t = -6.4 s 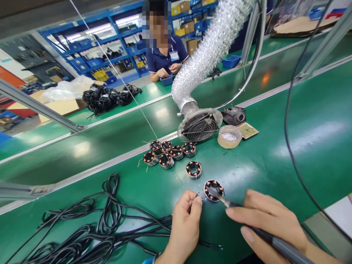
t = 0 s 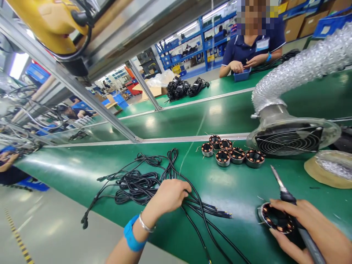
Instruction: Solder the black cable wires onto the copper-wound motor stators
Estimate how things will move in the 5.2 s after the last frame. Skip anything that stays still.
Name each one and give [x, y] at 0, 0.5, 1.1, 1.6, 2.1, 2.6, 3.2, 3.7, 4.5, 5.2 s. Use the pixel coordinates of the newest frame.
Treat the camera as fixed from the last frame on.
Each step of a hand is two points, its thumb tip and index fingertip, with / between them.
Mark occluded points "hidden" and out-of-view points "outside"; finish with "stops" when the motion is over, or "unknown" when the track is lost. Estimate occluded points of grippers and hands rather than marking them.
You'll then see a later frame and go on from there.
soldering iron: [303, 231] [305, 232] [308, 233] [327, 232] [310, 229] [292, 224] [301, 216] [296, 221] [290, 210] outside
copper-wound motor stator: [277, 219] [275, 218] [272, 217] [274, 216] [271, 214] stops
black power cable: [179, 183] [163, 184] [173, 180] [184, 176] [183, 172] [181, 172] stops
thin solder wire: [202, 121] [202, 118] [243, 117] [229, 105] [225, 106] [236, 104] [229, 110] [225, 103] [220, 87] [222, 87]
left hand: [191, 195]/[197, 198] [171, 181]/[169, 187] [224, 177]/[217, 181] [260, 203]/[250, 215] [256, 199]/[249, 213] [254, 189]/[246, 200] [253, 198]/[247, 205] [260, 197]/[246, 202] [256, 191]/[243, 195] [252, 191]/[244, 194]

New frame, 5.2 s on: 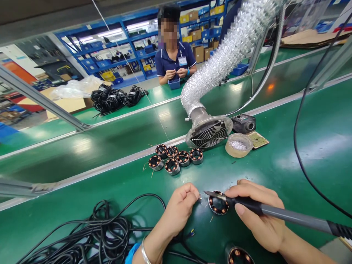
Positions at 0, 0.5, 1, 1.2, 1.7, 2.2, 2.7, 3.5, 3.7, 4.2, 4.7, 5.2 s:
soldering iron: [264, 210] [262, 210] [259, 230] [262, 225] [264, 220] [225, 212] [227, 215] [230, 214] [255, 218] [270, 217] [271, 239] [279, 234]
thin solder wire: [147, 99] [148, 99] [148, 99] [148, 99] [148, 99] [142, 101] [140, 102] [135, 102] [138, 102] stops
left hand: [200, 192]/[196, 199] [199, 193]/[196, 200] [200, 193]/[197, 201] [200, 193]/[197, 201] [200, 193]/[197, 200] [203, 195]/[199, 208] stops
right hand: [237, 201]/[228, 199] [235, 205]/[226, 201] [236, 217]/[222, 211] [238, 213]/[225, 206] [240, 209]/[227, 200] [208, 198]/[197, 196] [211, 204]/[198, 201] [216, 201]/[206, 197] [231, 205]/[218, 191] [241, 211]/[231, 208] [245, 227]/[231, 221] [250, 222]/[235, 210]

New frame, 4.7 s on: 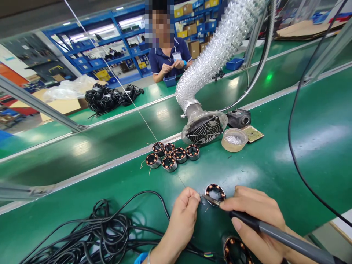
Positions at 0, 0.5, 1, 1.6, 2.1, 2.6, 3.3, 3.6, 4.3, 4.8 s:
soldering iron: [261, 226] [268, 221] [230, 210] [228, 223] [230, 214] [234, 213] [276, 218] [276, 219] [282, 240] [280, 240]
left hand: [201, 190]/[197, 203] [201, 190]/[197, 203] [200, 190]/[198, 207] [200, 195]/[199, 212] [206, 193]/[201, 207] [203, 192]/[199, 210] unknown
right hand: [238, 217]/[224, 212] [243, 212]/[228, 201] [212, 198]/[203, 196] [212, 208]/[202, 206] [214, 208]/[205, 200] [217, 200]/[208, 197] [244, 208]/[236, 205] [246, 210]/[238, 208] [254, 228]/[242, 219] [251, 229]/[240, 220]

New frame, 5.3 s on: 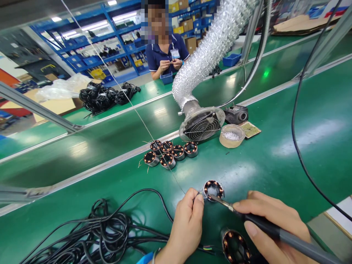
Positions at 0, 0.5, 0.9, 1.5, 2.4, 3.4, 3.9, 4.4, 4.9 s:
soldering iron: [277, 232] [265, 173] [241, 197] [228, 197] [224, 194] [239, 208] [221, 195] [202, 181] [181, 166]
copper-wound motor stator: [236, 246] [236, 246] [236, 246] [236, 246] [236, 246] [236, 246] [236, 246] [201, 220] [161, 190]
copper-wound motor stator: [213, 191] [213, 191] [213, 191] [213, 191] [212, 189] [221, 197] [204, 188] [185, 179] [162, 167]
black power cable: [101, 220] [101, 220] [101, 220] [101, 220] [101, 220] [101, 220] [101, 220] [103, 227] outside
black power cable: [115, 213] [111, 217] [117, 212] [135, 205] [117, 211] [73, 219] [81, 220] [94, 224] outside
thin solder wire: [129, 100] [129, 100] [128, 99] [139, 89] [140, 83] [94, 133] [107, 129] [74, 141] hidden
left hand: [200, 193]/[199, 210] [201, 193]/[199, 210] [201, 192]/[199, 209] [208, 194]/[202, 202] [202, 187]/[204, 195] [89, 207]/[90, 205] [98, 214]/[99, 201] [86, 239]/[102, 211] outside
right hand: [250, 224]/[237, 214] [244, 158]/[242, 148] [221, 192]/[218, 186] [217, 192]/[209, 190] [210, 187]/[202, 183] [228, 207]/[215, 196] unknown

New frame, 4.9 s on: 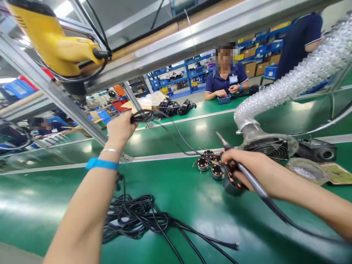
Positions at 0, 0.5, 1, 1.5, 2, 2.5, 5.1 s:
soldering iron: [247, 175] [210, 127] [207, 126] [289, 208] [271, 226] [303, 253] [312, 234]
copper-wound motor stator: [234, 183] [223, 162] [216, 147] [210, 136] stops
copper-wound motor stator: [230, 169] [212, 132] [214, 132] stops
copper-wound motor stator: [218, 172] [218, 172] [218, 172] [218, 172] [246, 215] [274, 238] [288, 227]
copper-wound motor stator: [203, 164] [203, 164] [203, 164] [208, 165] [235, 196] [243, 186] [243, 186]
black power cable: [143, 117] [174, 131] [172, 132] [171, 136] stops
black power cable: [145, 114] [178, 128] [175, 129] [176, 132] stops
black power cable: [135, 219] [135, 219] [135, 219] [135, 219] [135, 219] [135, 219] [160, 211]
thin solder wire: hidden hidden hidden hidden [237, 131] [228, 137] [228, 132]
left hand: [135, 122]/[132, 117] [160, 146]/[158, 143] [176, 146]/[175, 143] [217, 166]/[207, 168] [230, 204]/[232, 201] [241, 206]/[245, 213] [223, 217]/[213, 214]
right hand: [238, 171]/[225, 166] [205, 130]/[206, 127] [204, 127]/[203, 122] [268, 196]/[261, 194] [253, 229]/[254, 209] [286, 253]/[275, 232] [281, 235]/[280, 210]

